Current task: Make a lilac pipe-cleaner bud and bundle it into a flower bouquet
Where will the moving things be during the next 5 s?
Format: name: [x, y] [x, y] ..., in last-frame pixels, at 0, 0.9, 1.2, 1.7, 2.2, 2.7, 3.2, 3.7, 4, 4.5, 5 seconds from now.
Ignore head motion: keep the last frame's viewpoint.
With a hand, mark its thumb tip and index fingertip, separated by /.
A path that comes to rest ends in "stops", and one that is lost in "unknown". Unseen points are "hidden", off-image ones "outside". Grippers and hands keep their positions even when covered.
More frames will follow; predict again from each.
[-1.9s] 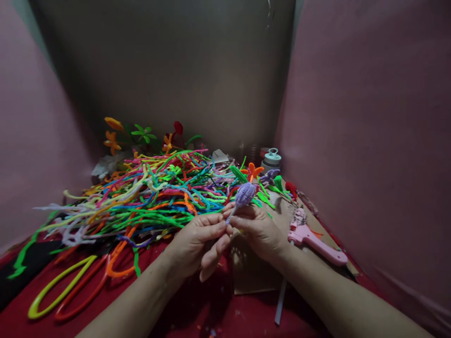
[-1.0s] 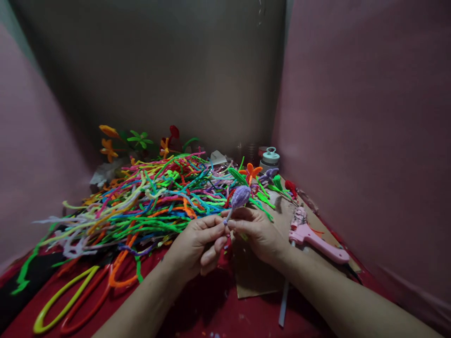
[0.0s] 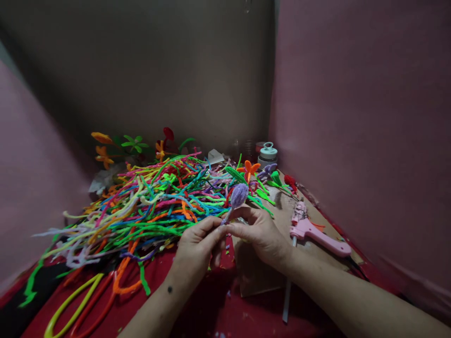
left hand: [229, 227]/[228, 235] [230, 232]/[232, 235] [227, 226]/[226, 236] [227, 227]/[231, 238] [227, 233]/[231, 231] [227, 226]/[227, 236] [229, 234]/[231, 233] [227, 225]/[226, 234] [226, 225]/[228, 237] [225, 236]/[228, 219] [225, 226]/[229, 227]

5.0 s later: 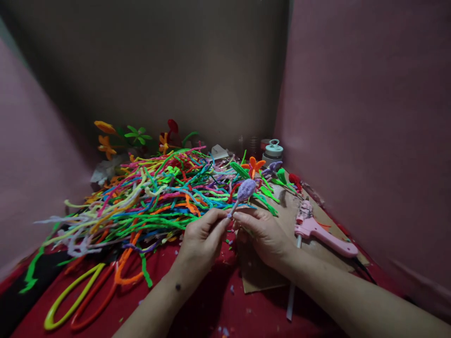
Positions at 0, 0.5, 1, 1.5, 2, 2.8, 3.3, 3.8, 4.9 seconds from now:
left hand: [231, 221]/[235, 222] [235, 220]/[237, 226] [238, 225]/[240, 228] [229, 221]/[232, 226] [232, 221]/[234, 231] [231, 222]/[231, 229] [236, 226]/[236, 228] [234, 220]/[234, 230] [231, 220]/[229, 228]

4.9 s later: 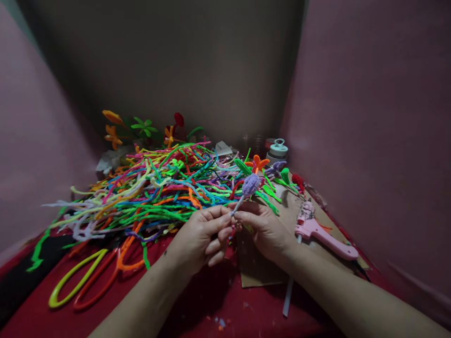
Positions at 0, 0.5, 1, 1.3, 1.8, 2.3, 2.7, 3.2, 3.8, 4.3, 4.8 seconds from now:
lilac pipe-cleaner bud on stem: [250, 186] [253, 189] [253, 188] [255, 188] [251, 189] [250, 188] [256, 193] [250, 186] [254, 186] [256, 190] [252, 184]
left hand: [232, 215]/[231, 222] [232, 224]/[236, 221] [235, 218]/[231, 229] [239, 220]/[238, 226] [230, 215]/[232, 224] [234, 215]/[232, 224] [234, 223]/[239, 224] [231, 215]/[231, 221] stops

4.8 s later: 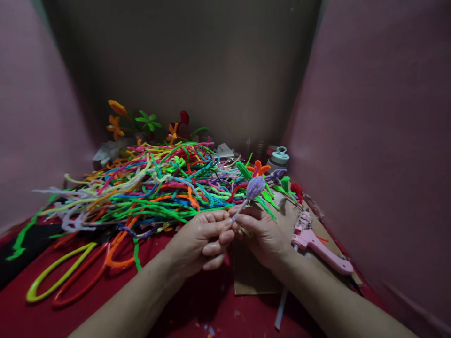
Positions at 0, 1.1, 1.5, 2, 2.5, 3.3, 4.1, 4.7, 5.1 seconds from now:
left hand: [234, 220]/[236, 228] [231, 231]/[236, 232] [236, 222]/[236, 232] [230, 226]/[236, 231] [235, 219]/[237, 228] [238, 220]/[237, 234] [239, 225]/[237, 227] [234, 217]/[231, 226] [232, 219]/[234, 229]

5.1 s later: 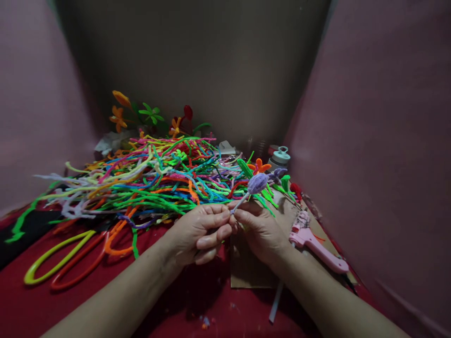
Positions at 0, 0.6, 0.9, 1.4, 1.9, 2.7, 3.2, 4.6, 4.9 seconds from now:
right hand: [235, 213]/[233, 209] [235, 210]/[238, 208] [236, 213]/[238, 206] [239, 211]/[242, 207] [235, 213]/[234, 208] [234, 214]/[234, 209] [238, 215]/[236, 207] [236, 211]/[240, 208] [234, 214]/[235, 210]

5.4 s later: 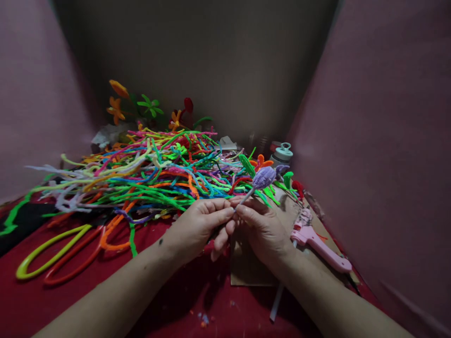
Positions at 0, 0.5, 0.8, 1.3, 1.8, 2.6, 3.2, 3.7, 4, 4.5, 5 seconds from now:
lilac pipe-cleaner bud on stem: [263, 179] [259, 176] [260, 180] [268, 182] [267, 181] [268, 178] [238, 185] [226, 184] [230, 185] [233, 190] [224, 187]
floral tape roll with yellow core: hidden [242, 218] hidden hidden hidden hidden hidden hidden hidden hidden [228, 245]
left hand: [238, 211]/[237, 227] [236, 208]/[233, 217] [233, 212]/[232, 222] [230, 213]/[232, 213] [232, 208]/[233, 220] [233, 218]/[238, 231] [239, 217]/[230, 217] [231, 215]/[233, 223] [230, 220]/[240, 212] [230, 220]/[241, 202] [232, 217]/[229, 224]
right hand: [239, 209]/[239, 205] [238, 209]/[234, 204] [235, 211]/[233, 205] [239, 207]/[243, 202] [238, 207]/[240, 201] [241, 215]/[240, 209] [224, 225]/[221, 226] [222, 229]/[219, 240] [219, 238]/[215, 248] [224, 250]/[218, 252] [227, 228]/[207, 247]

